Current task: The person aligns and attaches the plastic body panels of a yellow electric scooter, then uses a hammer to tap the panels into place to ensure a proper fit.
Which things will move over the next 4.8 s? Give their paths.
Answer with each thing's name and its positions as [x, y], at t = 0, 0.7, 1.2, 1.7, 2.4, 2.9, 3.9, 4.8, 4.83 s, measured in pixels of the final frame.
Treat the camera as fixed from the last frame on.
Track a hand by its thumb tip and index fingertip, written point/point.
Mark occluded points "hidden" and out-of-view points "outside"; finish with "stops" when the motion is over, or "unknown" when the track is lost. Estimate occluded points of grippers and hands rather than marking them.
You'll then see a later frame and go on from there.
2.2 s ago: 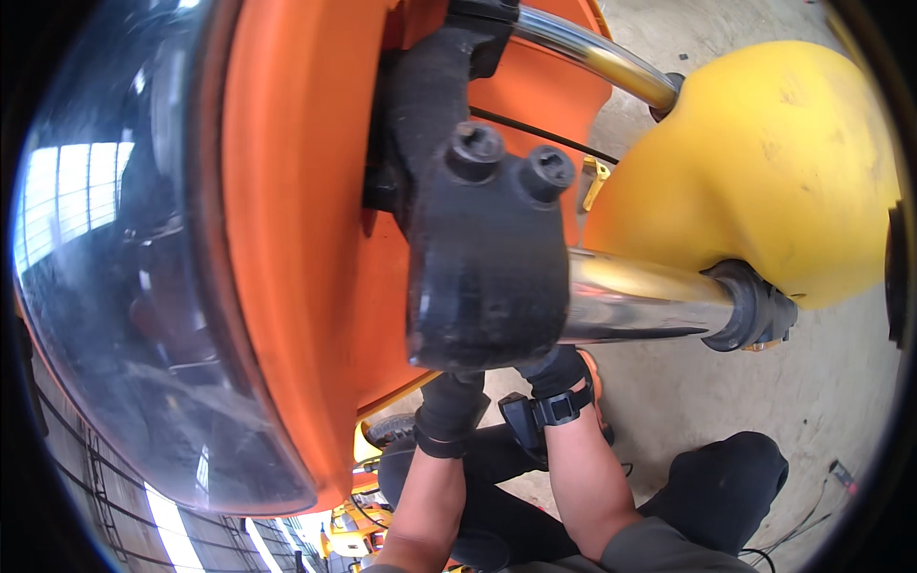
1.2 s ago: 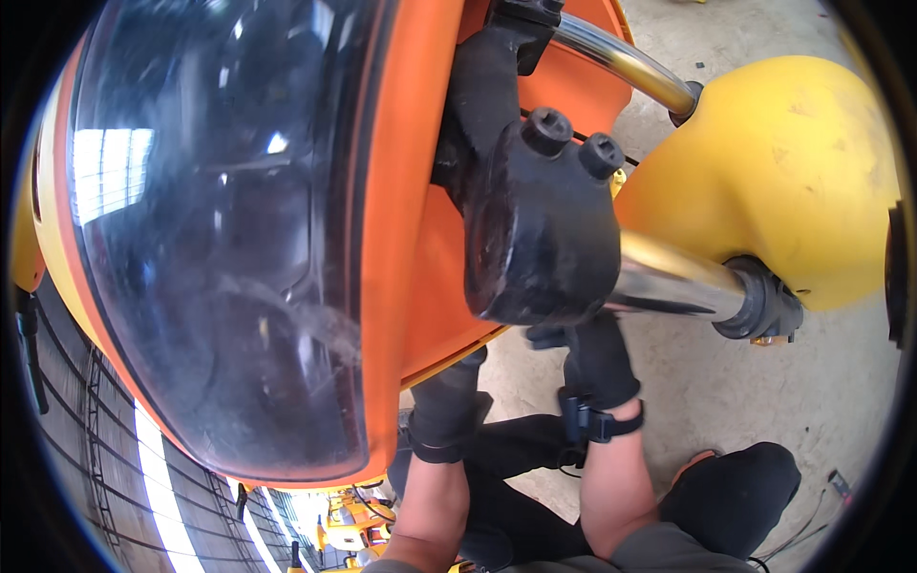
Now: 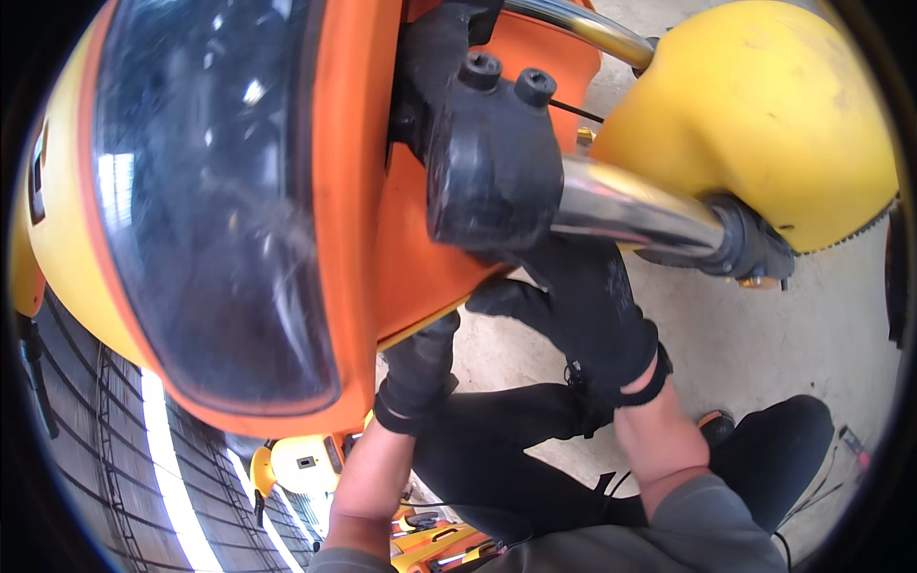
yellow scooter body panel: [418, 325] [446, 286] [460, 300] [437, 297] [475, 292] [499, 288] hidden [414, 309] [420, 306]
left hand: [433, 294]/[428, 266] [446, 279]/[451, 252] [430, 284]/[422, 249] [440, 281]/[441, 256] [512, 254]/[490, 239] [514, 261]/[482, 243] [492, 293]/[476, 277] [505, 256]/[482, 236] [508, 254]/[482, 233]
right hand: [476, 300]/[477, 234] [506, 266]/[506, 255] [522, 270]/[514, 249] [540, 256]/[534, 210] [557, 248]/[542, 207] [552, 257]/[543, 222] [538, 271]/[532, 237] [540, 247]/[530, 223] [543, 244]/[531, 218]

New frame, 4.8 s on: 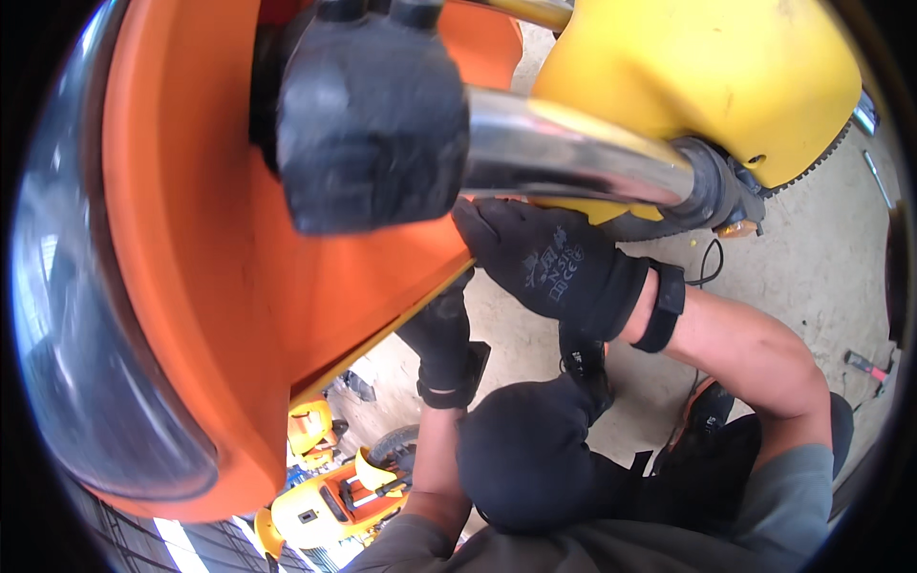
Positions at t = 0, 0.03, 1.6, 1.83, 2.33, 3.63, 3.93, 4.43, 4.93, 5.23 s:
yellow scooter body panel: [375, 338] [381, 334] [310, 300] [321, 308] [360, 355] hidden hidden hidden hidden [351, 357]
left hand: [462, 265]/[434, 249] [464, 263]/[433, 246] [461, 248]/[423, 231] [462, 252]/[427, 237] [462, 269]/[436, 258] [422, 312]/[439, 301] [433, 319]/[434, 304] [449, 306]/[431, 294] [461, 310]/[444, 291] [481, 259]/[445, 250]
right hand: [496, 249]/[481, 226] [499, 245]/[481, 219] [525, 225]/[507, 238] [519, 219]/[457, 225] [502, 231]/[466, 222] [500, 290]/[499, 242] [496, 289]/[491, 242] [507, 281]/[498, 239] [511, 279]/[505, 246] [496, 260]/[496, 214]

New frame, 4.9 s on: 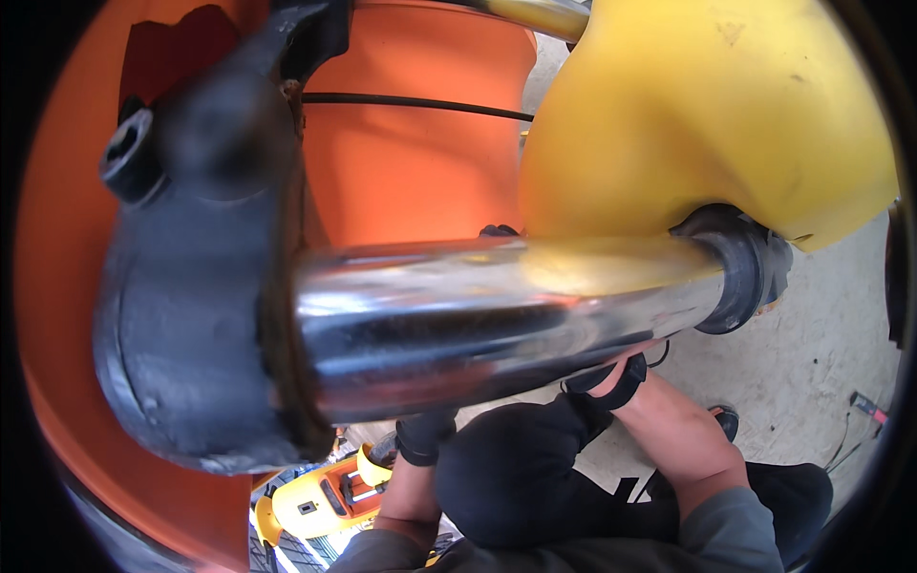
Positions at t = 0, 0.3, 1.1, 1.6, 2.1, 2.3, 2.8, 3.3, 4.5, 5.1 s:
yellow scooter body panel: hidden [334, 389] [261, 328] [263, 343] [273, 337] [254, 283] [455, 119] [539, 198] [485, 322] [477, 342]
left hand: [449, 342]/[432, 320] [469, 294]/[431, 283] [471, 271]/[407, 254] [459, 273]/[401, 255] [481, 276]/[403, 259] [471, 264]/[402, 258] [480, 283]/[460, 286] [504, 227]/[539, 194] [505, 236]/[525, 191] [510, 237]/[526, 203]
right hand: [509, 299]/[504, 266] [489, 289]/[489, 242] [498, 244]/[422, 251] [495, 238]/[426, 239] [515, 228]/[435, 240] [494, 227]/[464, 268] [510, 248]/[522, 214] [539, 223]/[501, 173] [562, 236]/[561, 201] [562, 256]/[555, 224]

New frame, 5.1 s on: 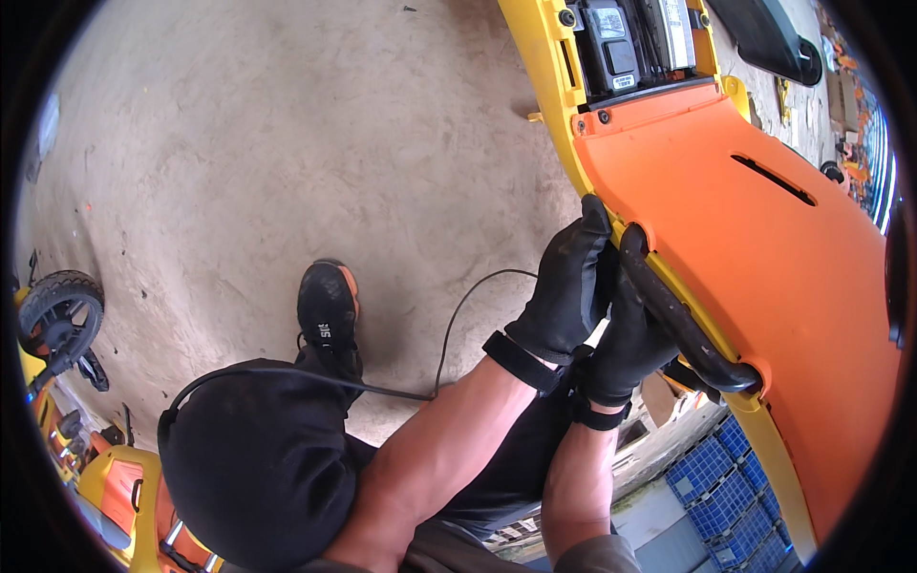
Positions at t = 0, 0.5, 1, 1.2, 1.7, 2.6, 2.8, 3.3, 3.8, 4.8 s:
yellow scooter body panel: [745, 408] [750, 401] [749, 414] [749, 415] [753, 413] [772, 359] [780, 352] [767, 378] [758, 372] [737, 235]
left hand: [590, 199]/[637, 208] [596, 209]/[636, 210] [603, 223]/[633, 213] [602, 222]/[629, 213] [605, 213]/[628, 213] [666, 181]/[666, 160] [660, 181]/[663, 152] [662, 198]/[688, 183] [655, 196]/[685, 181] [557, 214]/[669, 143]
right hand: [618, 275]/[648, 260] [629, 262]/[657, 250] [619, 253]/[651, 240] [614, 255]/[648, 239] [617, 249]/[642, 239] [661, 281]/[697, 272] [665, 279]/[704, 277] [663, 279]/[720, 271] [667, 282]/[701, 274] [624, 263]/[692, 249]

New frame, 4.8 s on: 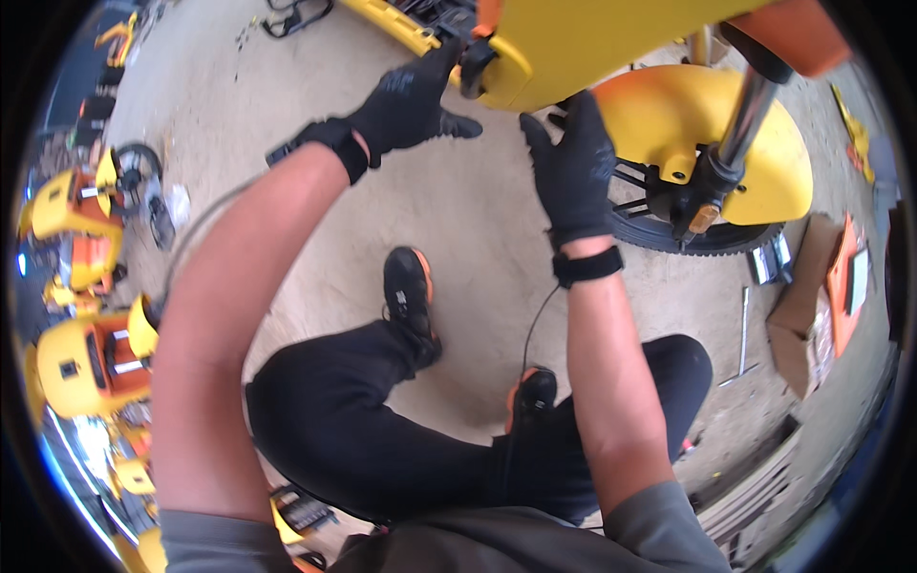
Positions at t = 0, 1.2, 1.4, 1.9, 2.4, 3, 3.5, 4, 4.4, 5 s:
yellow scooter body panel: [587, 43] [292, 119] [313, 125] [267, 134] hidden hidden [329, 115] [408, 85] [367, 110] [383, 20]
left hand: [471, 122]/[468, 41] [437, 124]/[441, 103] [450, 133]/[452, 108] [416, 131]/[421, 101] [416, 120]/[395, 89] [424, 118]/[402, 91] [459, 102]/[462, 88] [484, 98]/[480, 63] [465, 114]/[468, 85] [467, 134]/[447, 79]
right hand: [528, 122]/[565, 79] [509, 124]/[466, 95] [467, 128]/[473, 127] [495, 133]/[504, 121] [481, 144]/[503, 125] [469, 143]/[486, 124] [490, 115]/[523, 101] [511, 114]/[554, 87] [499, 122]/[519, 105] [507, 107]/[540, 83]

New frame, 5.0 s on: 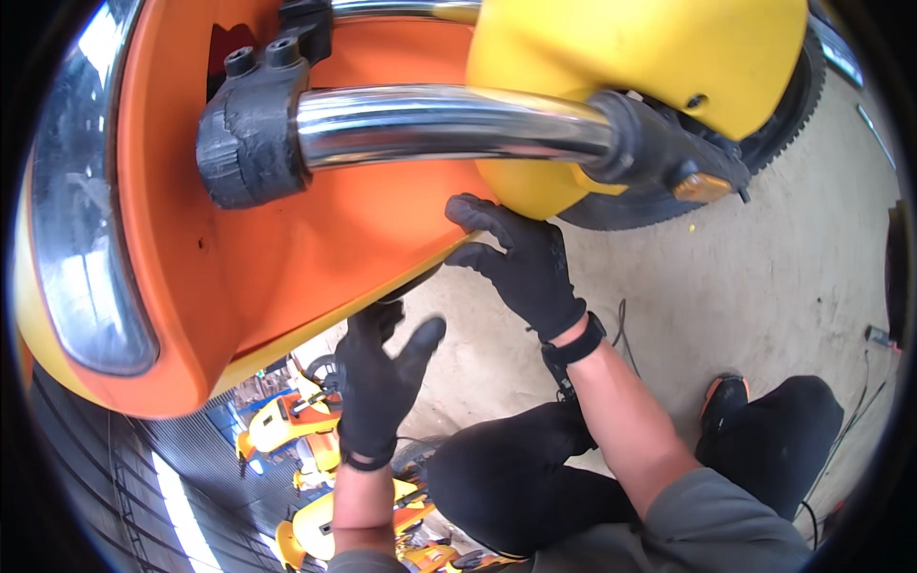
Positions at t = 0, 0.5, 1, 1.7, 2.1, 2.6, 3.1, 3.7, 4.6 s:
yellow scooter body panel: [315, 328] [257, 315] [251, 320] [257, 339] [264, 328] [264, 335] [337, 308] [318, 290] [316, 318]
left hand: [430, 325]/[389, 300] [424, 255]/[430, 209] [420, 256]/[427, 217] [419, 248]/[422, 226] [426, 251]/[427, 236] [435, 258]/[430, 247] [490, 333]/[480, 308] [423, 255]/[395, 244] [464, 234]/[443, 218]
right hand: [453, 256]/[455, 208] [454, 243]/[458, 208] [484, 230]/[422, 229] [480, 223]/[425, 206] [481, 221]/[428, 201] [483, 214]/[428, 204] [472, 223]/[422, 225] [460, 215]/[404, 217] [483, 214]/[441, 225]

